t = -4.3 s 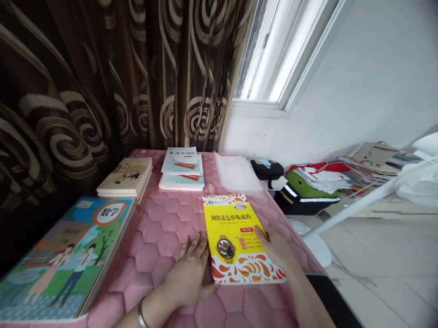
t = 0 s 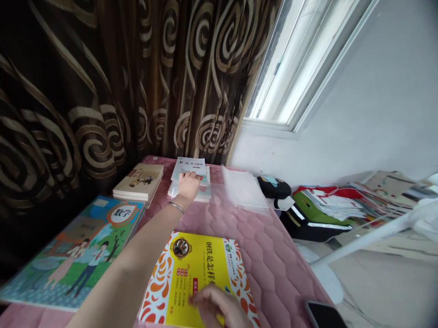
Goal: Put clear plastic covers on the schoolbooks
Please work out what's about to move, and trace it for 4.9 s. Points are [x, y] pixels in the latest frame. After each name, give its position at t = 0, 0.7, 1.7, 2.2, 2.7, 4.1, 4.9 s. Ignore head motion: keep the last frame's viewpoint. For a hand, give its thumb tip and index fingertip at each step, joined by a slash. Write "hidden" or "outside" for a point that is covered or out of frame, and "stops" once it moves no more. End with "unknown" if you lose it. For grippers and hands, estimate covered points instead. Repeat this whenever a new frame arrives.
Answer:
left hand: [194, 181]/[197, 183] [197, 260]/[195, 238] outside/[191, 279] outside/[191, 279] outside/[185, 282] [180, 200]/[179, 201] [175, 219]/[170, 200]

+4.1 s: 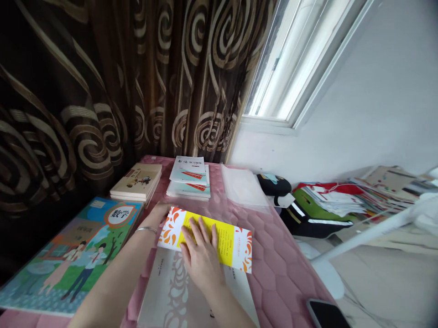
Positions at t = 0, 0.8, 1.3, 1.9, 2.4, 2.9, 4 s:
yellow book with orange floral borders: [202, 278] [200, 272] [197, 268] [200, 268] stops
left hand: [179, 199]/[178, 201] [173, 219]/[168, 200] [172, 216]/[168, 198] [173, 216]/[166, 199] [173, 215]/[169, 201] [174, 217]/[170, 203] [173, 217]/[169, 206]
right hand: [182, 244]/[181, 228] [179, 249]/[176, 233] [222, 224]/[227, 212] [231, 225]/[241, 211] [232, 225]/[240, 216] [233, 225]/[241, 219] [233, 224]/[236, 219]

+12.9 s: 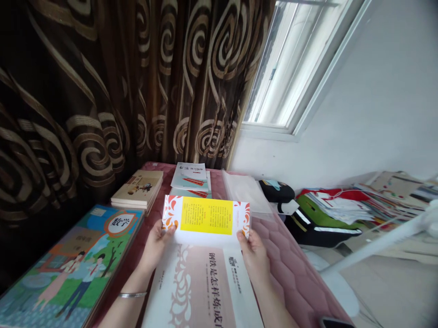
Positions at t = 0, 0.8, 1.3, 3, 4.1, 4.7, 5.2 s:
yellow book with orange floral borders: [204, 265] [202, 264] [201, 268] [204, 287] [204, 284] stops
clear plastic book cover: [207, 200] [204, 196] [201, 205] [204, 222] stops
left hand: [177, 225]/[174, 223] [173, 226]/[166, 222] [172, 228]/[168, 225] [172, 247]/[169, 242] [206, 236]/[203, 225] [197, 237]/[198, 220] [191, 230]/[186, 217]
right hand: [238, 231]/[236, 229] [233, 220]/[233, 220] [228, 222]/[230, 224] outside [199, 253]/[202, 234] [190, 227]/[194, 217] [215, 228]/[223, 219]

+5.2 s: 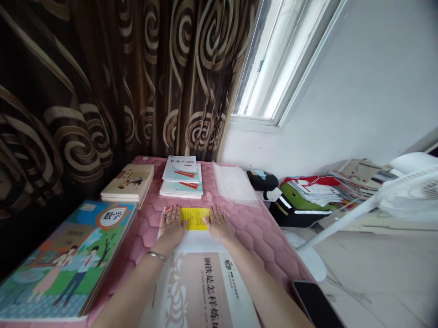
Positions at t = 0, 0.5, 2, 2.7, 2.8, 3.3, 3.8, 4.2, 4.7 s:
left hand: [183, 220]/[178, 208] [197, 223]/[198, 210] [204, 227]/[200, 213] [189, 226]/[187, 211] [192, 224]/[187, 210] [171, 220]/[170, 208] [192, 242]/[190, 228] stops
right hand: [206, 216]/[213, 208] [205, 219]/[211, 208] [206, 220]/[212, 210] [183, 219]/[188, 210] [193, 218]/[198, 209] [209, 218]/[213, 209] [207, 219]/[211, 210] [160, 225]/[171, 210] [162, 218]/[171, 208]

